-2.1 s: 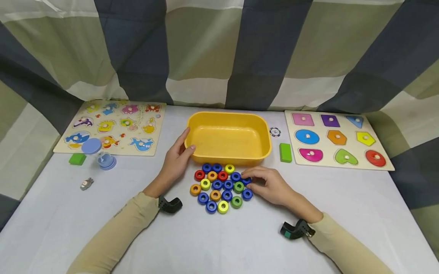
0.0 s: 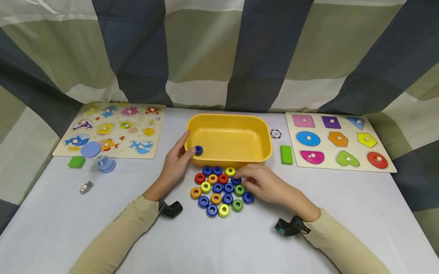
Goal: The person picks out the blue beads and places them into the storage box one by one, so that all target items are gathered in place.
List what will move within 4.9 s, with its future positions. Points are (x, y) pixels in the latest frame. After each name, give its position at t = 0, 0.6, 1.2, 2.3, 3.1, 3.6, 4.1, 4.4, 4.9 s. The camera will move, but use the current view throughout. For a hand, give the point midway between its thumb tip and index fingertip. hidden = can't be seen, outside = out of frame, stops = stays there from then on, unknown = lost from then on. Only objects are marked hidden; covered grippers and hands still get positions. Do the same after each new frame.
blue ring bead: (236, 180) (237, 180) (212, 138) (207, 150) stops
blue ring bead: (248, 197) (248, 197) (248, 197) (248, 197) (248, 198) (250, 190) (218, 142) (219, 145) (217, 150)
right hand: (241, 178) (241, 180) (214, 139) (213, 141) (250, 199) (251, 189) (221, 143) (221, 146) (220, 140)

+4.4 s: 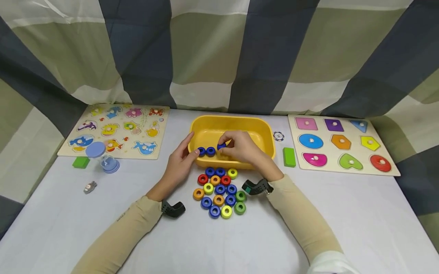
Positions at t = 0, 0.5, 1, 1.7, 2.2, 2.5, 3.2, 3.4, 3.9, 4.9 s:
blue ring bead: (220, 190) (220, 190) (220, 190) (218, 189) (222, 184) (232, 153) stops
blue ring bead: (210, 172) (210, 172) (210, 172) (210, 172) (210, 172) (210, 172) (210, 172) (210, 172) (210, 172) (208, 182)
right hand: (224, 148) (223, 142) (225, 186) (223, 189) (223, 182) (233, 152) (231, 147) (231, 149) (231, 147) (212, 178)

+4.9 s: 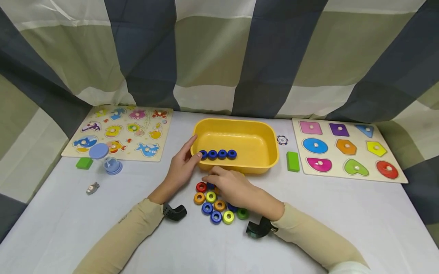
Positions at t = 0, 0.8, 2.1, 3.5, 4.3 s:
blue ring bead: (211, 185) (213, 185) (240, 145) (239, 150) (239, 150)
blue ring bead: (222, 175) (222, 175) (222, 175) (222, 177) (210, 184)
right hand: (214, 181) (215, 183) (239, 146) (228, 179) (220, 185)

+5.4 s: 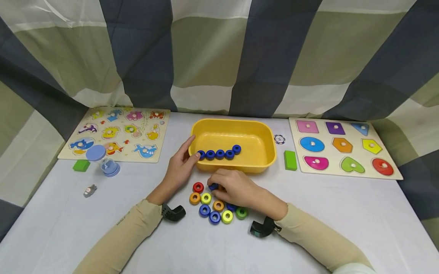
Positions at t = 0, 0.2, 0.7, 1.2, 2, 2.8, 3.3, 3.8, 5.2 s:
blue ring bead: (213, 186) (212, 183) (226, 141) (239, 139) (238, 143) stops
blue ring bead: (233, 194) (233, 194) (233, 194) (233, 194) (233, 194) (232, 194) (232, 194) (235, 190) (223, 142)
right hand: (215, 186) (215, 183) (227, 145) (240, 141) (243, 143) (235, 190) (235, 191) (237, 188) (225, 143)

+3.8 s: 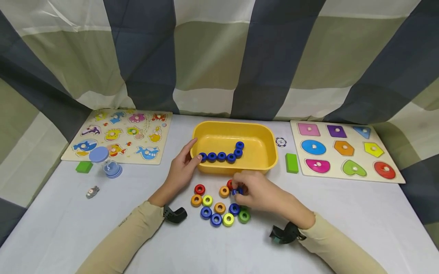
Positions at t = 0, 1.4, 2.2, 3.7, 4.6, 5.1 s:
blue ring bead: (237, 192) (224, 144) (223, 149) stops
blue ring bead: (206, 213) (206, 213) (206, 213) (207, 213) (211, 179) (228, 132)
right hand: (238, 190) (227, 146) (227, 145) (212, 212) (214, 180) (230, 134)

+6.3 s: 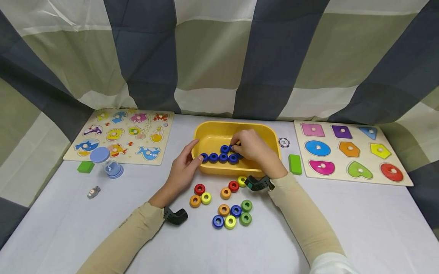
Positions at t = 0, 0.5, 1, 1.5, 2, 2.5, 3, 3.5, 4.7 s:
blue ring bead: (236, 210) (236, 210) (236, 210) (235, 210) (234, 205) (235, 160) (246, 147) (248, 152) hidden
right hand: (235, 146) (234, 139) (230, 190) (236, 209) (233, 205) (235, 163) (248, 148) (253, 150) (233, 165)

